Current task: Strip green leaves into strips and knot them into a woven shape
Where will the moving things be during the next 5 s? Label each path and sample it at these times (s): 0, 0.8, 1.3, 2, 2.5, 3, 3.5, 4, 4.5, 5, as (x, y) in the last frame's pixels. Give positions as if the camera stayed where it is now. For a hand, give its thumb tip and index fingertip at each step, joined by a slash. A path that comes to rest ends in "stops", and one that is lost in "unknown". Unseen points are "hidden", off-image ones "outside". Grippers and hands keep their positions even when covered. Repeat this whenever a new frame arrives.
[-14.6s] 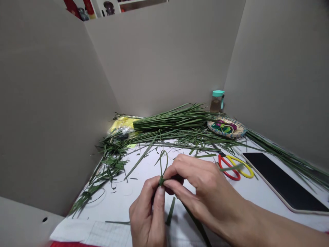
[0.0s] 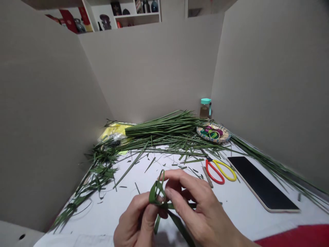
knotted green leaf strip with a thin loop: (157, 195) (157, 194) (159, 191) (159, 189) (156, 190) (160, 194) (160, 195) (163, 198) (161, 200) (157, 199)
right hand: (170, 189)/(160, 188) (179, 220)/(170, 228) (186, 217)/(178, 230) (174, 201)/(167, 216) (182, 212)/(174, 224) unknown

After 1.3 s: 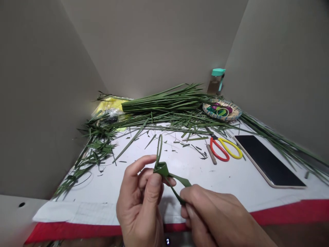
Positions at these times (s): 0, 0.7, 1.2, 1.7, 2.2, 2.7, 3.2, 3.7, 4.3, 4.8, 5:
knotted green leaf strip with a thin loop: (161, 169) (161, 167) (157, 168) (163, 174) (163, 174) (166, 177) (164, 179) (160, 179) (154, 182) (148, 194) (145, 197)
left hand: (157, 171)/(152, 159) (159, 170)/(154, 161) (164, 167)/(154, 164) (163, 171)/(156, 170) (165, 174)/(161, 175) (163, 170)/(161, 173) (165, 175)/(161, 181) (160, 171)/(160, 180) (153, 178)/(150, 178) (144, 190)/(144, 190) (140, 194)/(141, 192)
right hand: (194, 198)/(183, 210) (180, 181)/(171, 195) (189, 192)/(179, 203) unknown

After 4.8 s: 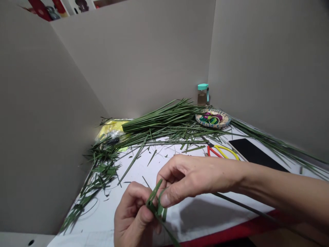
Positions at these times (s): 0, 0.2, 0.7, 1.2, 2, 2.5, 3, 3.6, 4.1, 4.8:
knotted green leaf strip with a thin loop: (152, 206) (150, 209) (143, 208) (144, 209) (146, 220) (144, 233) (145, 239) (139, 246) outside outside
left hand: (149, 203)/(149, 204) (146, 207)/(147, 207) (138, 201)/(138, 203) (141, 208)/(140, 208) (140, 217)/(143, 216) (137, 226)/(144, 226) unknown
right hand: (160, 219)/(164, 207) (156, 224)/(160, 208) (158, 207)/(154, 206) (156, 202)/(156, 208) (151, 246)/(149, 220) outside/(145, 234) outside/(152, 236) outside/(148, 245) outside outside

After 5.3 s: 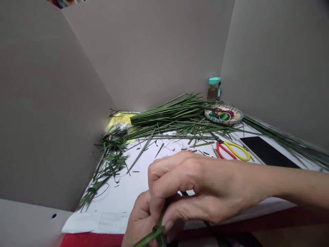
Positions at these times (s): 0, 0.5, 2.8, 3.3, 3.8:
knotted green leaf strip with a thin loop: (159, 233) (171, 220) hidden (167, 237) (157, 224)
right hand: (160, 238)/(161, 237) (161, 204)/(162, 205) unknown

